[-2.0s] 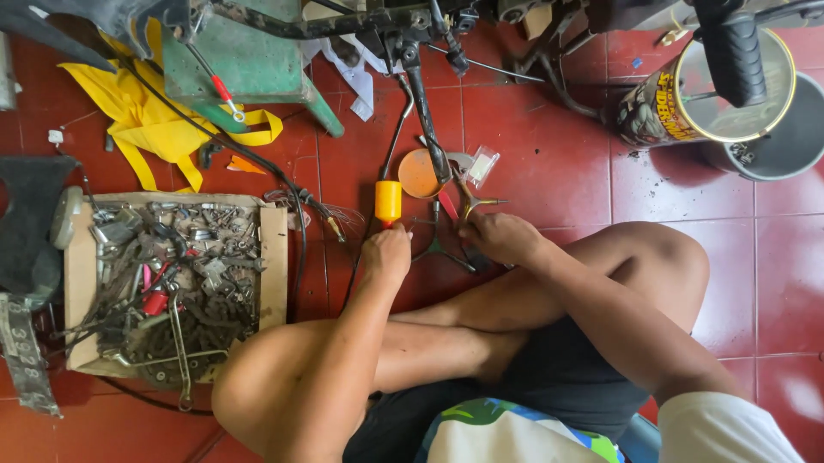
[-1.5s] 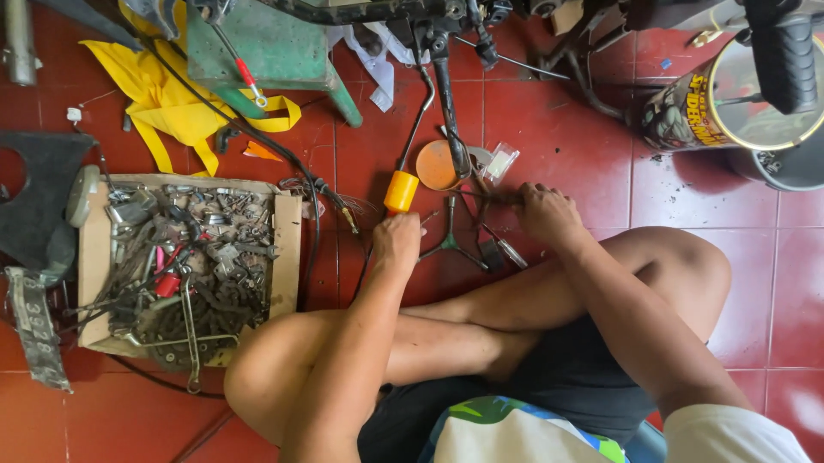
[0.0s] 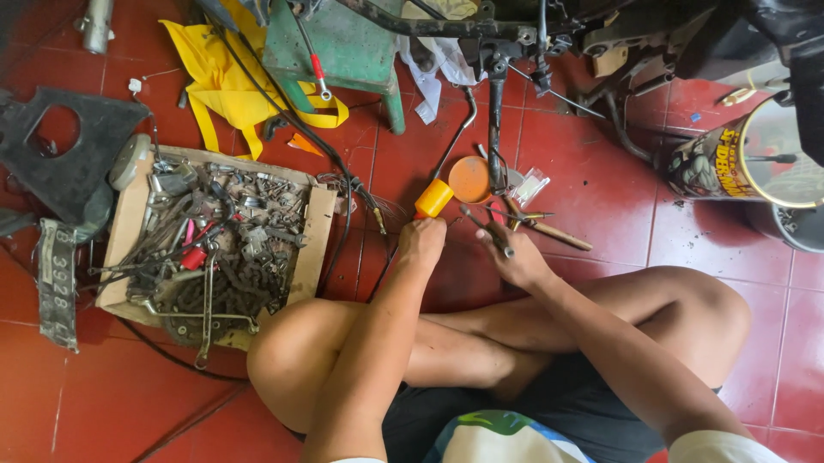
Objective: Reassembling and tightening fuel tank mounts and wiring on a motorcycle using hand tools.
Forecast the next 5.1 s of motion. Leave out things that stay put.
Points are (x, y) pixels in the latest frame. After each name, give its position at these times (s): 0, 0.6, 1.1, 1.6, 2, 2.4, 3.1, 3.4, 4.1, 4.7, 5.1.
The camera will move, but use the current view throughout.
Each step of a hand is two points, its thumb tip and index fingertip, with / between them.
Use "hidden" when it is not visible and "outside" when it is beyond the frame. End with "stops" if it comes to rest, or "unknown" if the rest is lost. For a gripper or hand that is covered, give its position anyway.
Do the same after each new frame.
green Y-shaped socket wrench: (501, 240) (483, 251) (490, 248) (488, 247) (490, 248) (482, 247) (488, 242) (498, 244) (496, 243) (495, 247) (495, 240)
left hand: (440, 242)/(437, 238) (437, 235)/(435, 236) (433, 233)/(432, 237) (429, 229)/(430, 235) (430, 233)/(427, 234) (431, 236)/(427, 234) (438, 244)/(430, 235) (444, 234)/(423, 233) (296, 229)/(295, 233) (311, 198)/(315, 201) (469, 203)/(457, 190)
right hand: (481, 237)/(484, 239) (462, 243)/(470, 246) (468, 236)/(474, 240) (467, 232)/(475, 237) (470, 235)/(476, 242) (468, 239)/(472, 243) (472, 231)/(475, 234) (492, 246)/(496, 231) (494, 249)/(498, 230) (473, 240)/(471, 223) (485, 243)/(498, 247)

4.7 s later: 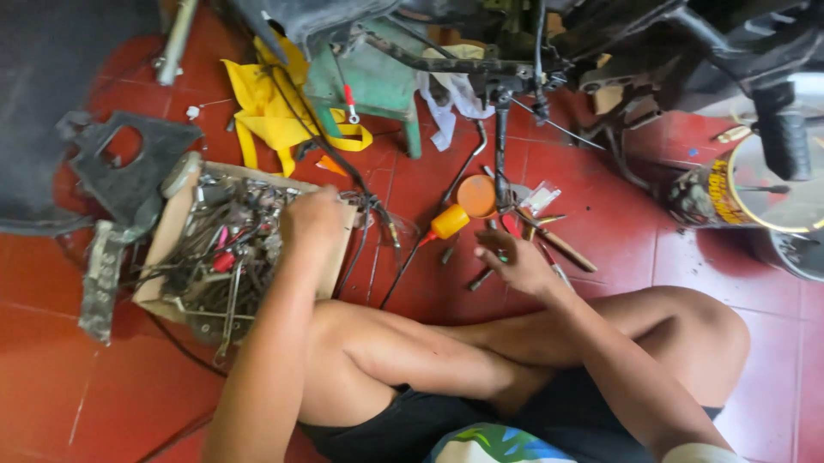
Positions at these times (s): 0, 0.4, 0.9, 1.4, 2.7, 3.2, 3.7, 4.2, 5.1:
yellow squeeze bottle with red nozzle: (449, 223) (449, 223) (449, 223) (447, 220) (450, 219) (450, 219) (447, 214) (451, 202) (451, 202)
steel open-end wrench: hidden (491, 233) (507, 233) (506, 244) (487, 242) (483, 243) (488, 241) stops
left hand: (332, 205)/(336, 210) (472, 215)/(462, 205) (471, 266)/(461, 253) (447, 252)/(441, 248) (454, 255)/(445, 243) (456, 254)/(448, 243) (458, 247)/(449, 239) (458, 251)/(450, 244) (456, 253)/(450, 248)
right hand: (476, 251)/(475, 236) (486, 254)/(499, 260) (516, 246)/(521, 247) (523, 254)/(528, 252) (493, 265)/(502, 255) (493, 269)/(500, 258) (495, 257)/(504, 259) (502, 255)/(508, 259) (507, 264)/(507, 240)

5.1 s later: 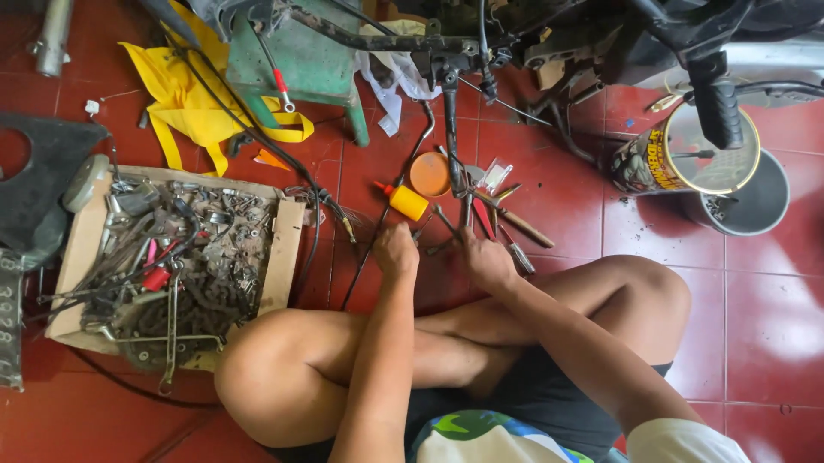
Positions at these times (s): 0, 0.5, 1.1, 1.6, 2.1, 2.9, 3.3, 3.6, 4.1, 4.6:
right hand: (466, 249)/(464, 225) (463, 249)/(460, 224) (462, 250)/(463, 240) (470, 248)/(466, 219) (461, 249)/(466, 229) (457, 246)/(459, 239) (450, 248)/(459, 246) (461, 244)/(468, 230) (462, 239)/(467, 228) (460, 238)/(461, 218)

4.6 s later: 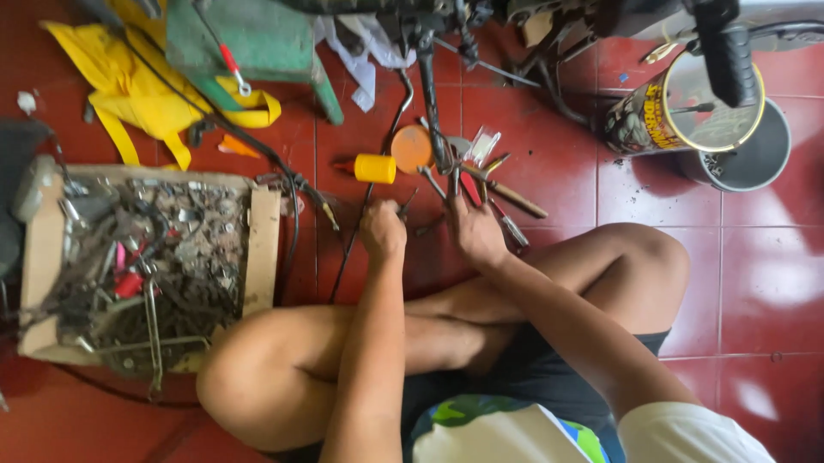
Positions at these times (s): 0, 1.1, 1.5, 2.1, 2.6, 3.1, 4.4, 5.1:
steel open-end wrench: (436, 186) (438, 185) (430, 205) (431, 198) (429, 189) (429, 189) (431, 192) (430, 199)
right hand: (450, 215)/(449, 193) (456, 219)/(456, 198) (448, 226)/(450, 216) (448, 219)/(452, 206) (440, 215)/(447, 208) (445, 215)/(446, 202) (444, 220)/(448, 209) (440, 221)/(447, 214)

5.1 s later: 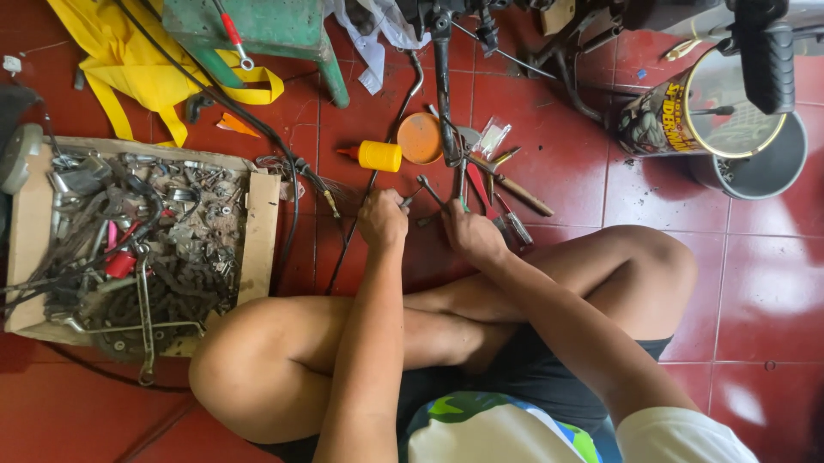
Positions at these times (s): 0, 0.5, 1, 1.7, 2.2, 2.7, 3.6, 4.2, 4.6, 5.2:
steel open-end wrench: (435, 194) (441, 183) (442, 179) (436, 185) (432, 196) (432, 186) (451, 190) (447, 196) (462, 195) (462, 195)
small metal socket: (406, 203) (406, 202) (405, 203) (405, 204) (404, 203) (405, 202) (395, 177) (436, 164) (453, 179) (467, 177)
small thin metal bolt: (416, 192) (416, 189) (416, 191) (416, 192) (412, 190) (415, 188) hidden hidden hidden (489, 164)
left hand: (406, 208)/(402, 200) (405, 208)/(402, 201) (406, 208)/(401, 201) (405, 210)/(402, 203) (405, 209)/(401, 200) (405, 209)/(399, 202) (403, 183)/(393, 178) (446, 178)/(432, 168) (461, 187)/(452, 174) (472, 195)/(466, 167)
right hand: (444, 218)/(452, 211) (452, 213)/(454, 198) (445, 209)/(453, 202) (446, 220)/(450, 213) (445, 219)/(450, 215) (442, 212)/(448, 205) (470, 199)/(474, 196) (466, 197)/(467, 189) (490, 170)/(486, 143) (507, 153)/(498, 145)

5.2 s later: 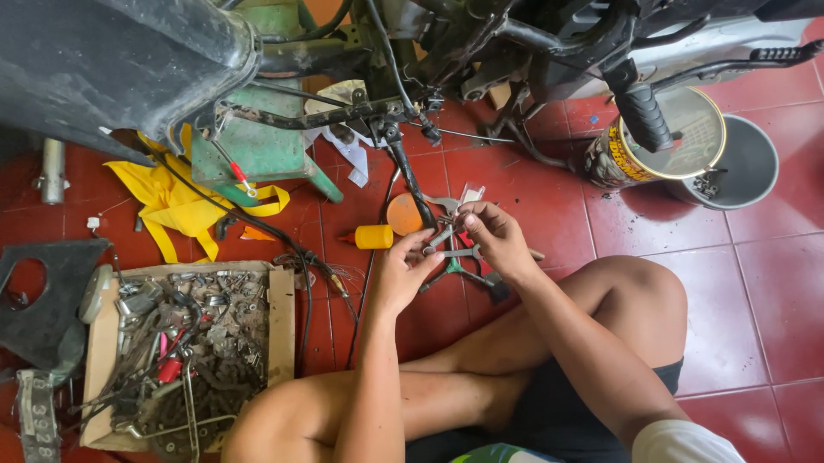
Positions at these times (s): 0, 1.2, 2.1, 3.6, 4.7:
small metal socket: (436, 240) (430, 229) (435, 240) (384, 243) (391, 240)
small thin metal bolt: (453, 226) (449, 222) (446, 226) (401, 167) (412, 170)
left hand: (443, 255)/(435, 232) (420, 240)/(421, 230) (440, 247)/(439, 243) (394, 231)/(400, 229) (400, 227)/(404, 225)
right hand: (466, 214)/(459, 209) (464, 216)/(465, 196) (438, 230)/(440, 223) (397, 176)/(403, 160) (411, 173)/(417, 161)

